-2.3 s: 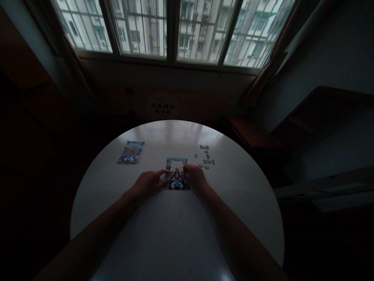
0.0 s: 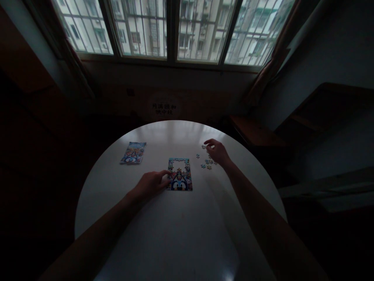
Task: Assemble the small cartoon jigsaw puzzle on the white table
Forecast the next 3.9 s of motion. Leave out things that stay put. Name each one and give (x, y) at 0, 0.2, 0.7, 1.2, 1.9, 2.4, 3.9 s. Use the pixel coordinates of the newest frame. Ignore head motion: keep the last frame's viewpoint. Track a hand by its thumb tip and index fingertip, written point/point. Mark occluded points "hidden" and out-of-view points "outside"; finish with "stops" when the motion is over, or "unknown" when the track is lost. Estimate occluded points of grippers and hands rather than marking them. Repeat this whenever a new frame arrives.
small cartoon jigsaw piece: (209, 147) (209, 147) (210, 147) (213, 149) (184, 158) (173, 169) (176, 170)
right hand: (208, 148)/(204, 145) (215, 145)/(213, 142) (210, 147)/(211, 147) (213, 150)/(213, 149) (186, 159)/(184, 156) (176, 169)/(174, 169) (183, 169)/(175, 171)

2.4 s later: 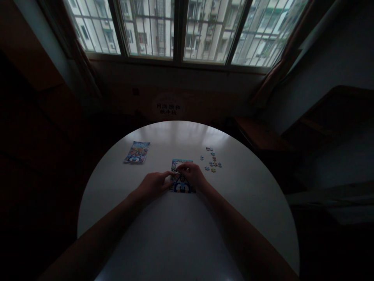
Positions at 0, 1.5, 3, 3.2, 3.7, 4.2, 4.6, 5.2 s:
right hand: (180, 170)/(177, 170) (186, 171)/(178, 172) (194, 165)/(188, 165) (193, 166)/(188, 166) stops

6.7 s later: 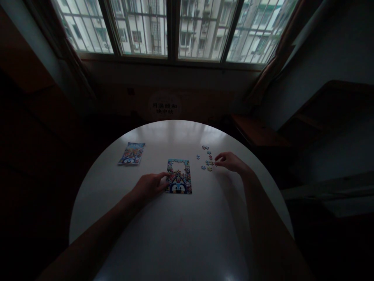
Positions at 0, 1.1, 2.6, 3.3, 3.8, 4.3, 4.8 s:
right hand: (214, 164)/(215, 162) (212, 165)/(212, 163) (217, 154)/(216, 154) (212, 156)/(212, 157) (216, 157)/(210, 156) stops

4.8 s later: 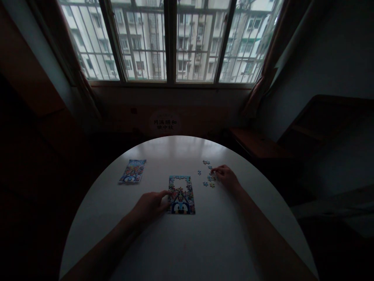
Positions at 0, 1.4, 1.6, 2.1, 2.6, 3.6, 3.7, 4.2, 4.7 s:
small cartoon jigsaw piece: (205, 162) (205, 162) (205, 162) (205, 162) (204, 162) (191, 181) (188, 182) (184, 186) (184, 186)
right hand: (217, 172)/(211, 171) (216, 172)/(214, 171) (217, 171)/(214, 171) (210, 162)/(209, 159) (204, 163)/(205, 161) (190, 180)/(192, 181) (188, 183)/(190, 183) (187, 186)/(185, 186) (188, 186)/(185, 187)

